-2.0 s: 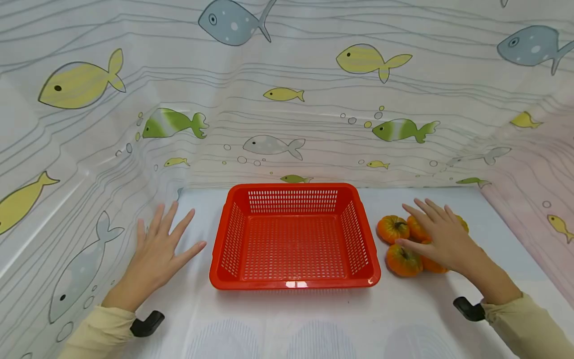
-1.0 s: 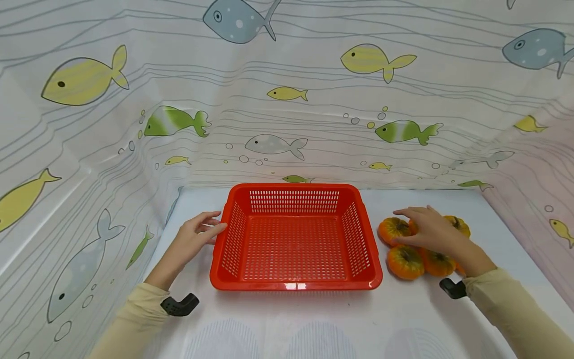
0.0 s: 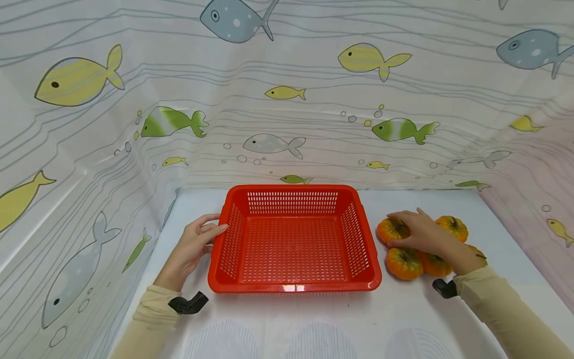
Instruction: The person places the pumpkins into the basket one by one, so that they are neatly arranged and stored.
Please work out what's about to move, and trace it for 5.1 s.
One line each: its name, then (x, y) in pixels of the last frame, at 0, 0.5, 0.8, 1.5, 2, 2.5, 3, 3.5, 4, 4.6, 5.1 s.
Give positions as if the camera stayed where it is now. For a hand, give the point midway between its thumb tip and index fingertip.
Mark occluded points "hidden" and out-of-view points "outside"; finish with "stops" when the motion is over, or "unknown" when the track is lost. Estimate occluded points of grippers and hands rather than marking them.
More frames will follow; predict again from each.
small orange pumpkin: (392, 231) (392, 231) (391, 227) (389, 221) (388, 215) (382, 210) (364, 208) (341, 208) (318, 208) (298, 212) (282, 220)
right hand: (383, 233) (383, 232) (380, 229) (381, 222) (380, 215) (375, 210) (357, 209) (332, 210) (309, 210) (288, 216) (272, 222)

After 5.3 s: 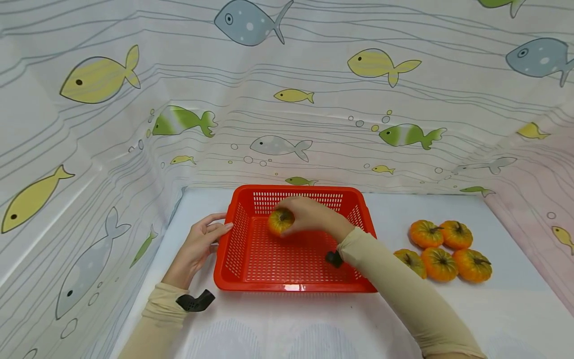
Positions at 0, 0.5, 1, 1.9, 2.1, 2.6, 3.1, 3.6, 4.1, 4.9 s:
small orange pumpkin: (282, 221) (269, 225) stops
right hand: (272, 224) (260, 226) (257, 227) (257, 227) (258, 227) (265, 225) (274, 218) (284, 215) (298, 211) (331, 208)

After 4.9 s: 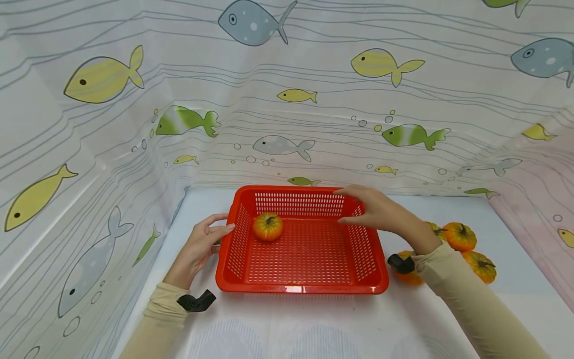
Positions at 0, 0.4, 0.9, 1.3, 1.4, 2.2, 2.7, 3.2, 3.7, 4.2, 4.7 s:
small orange pumpkin: (430, 232) (430, 232) (430, 232) (430, 232) (430, 232) (428, 236) (428, 235) (426, 231) (422, 224) (413, 219) (403, 216)
right hand: (333, 208) (351, 211) (376, 217) (396, 221) (399, 222) (421, 235) (420, 236) (416, 230) (413, 222) (405, 218) (395, 215)

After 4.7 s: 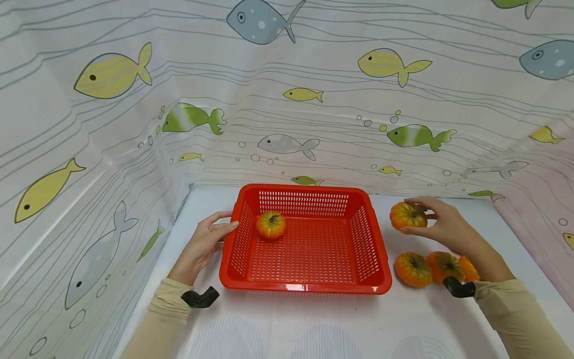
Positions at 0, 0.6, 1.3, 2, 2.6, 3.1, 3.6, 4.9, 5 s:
small orange pumpkin: (407, 217) (392, 211) (367, 209) (346, 211) (326, 212) (314, 217) (309, 221) (300, 226) (300, 225)
right hand: (399, 216) (382, 213) (357, 211) (334, 212) (315, 216) (303, 220) (298, 222) (289, 227) (289, 227)

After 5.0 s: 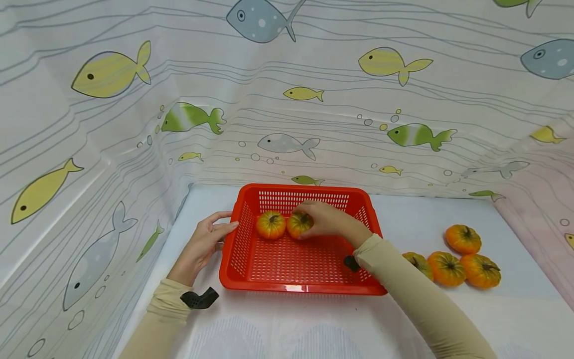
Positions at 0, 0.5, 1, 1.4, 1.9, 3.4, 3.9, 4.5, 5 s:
right hand: (290, 227) (289, 227) (289, 227) (287, 227) (287, 227) (297, 215) (313, 207) (337, 204) (366, 203)

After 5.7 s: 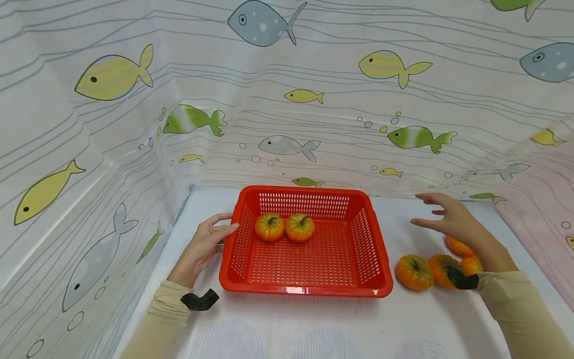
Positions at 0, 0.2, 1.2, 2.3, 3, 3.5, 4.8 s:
small orange pumpkin: (461, 243) (461, 243) (461, 243) (463, 240) (453, 226) (435, 218) (396, 211)
right hand: (409, 209) (418, 212) (470, 228) (464, 235) (451, 221) (429, 213) (388, 209)

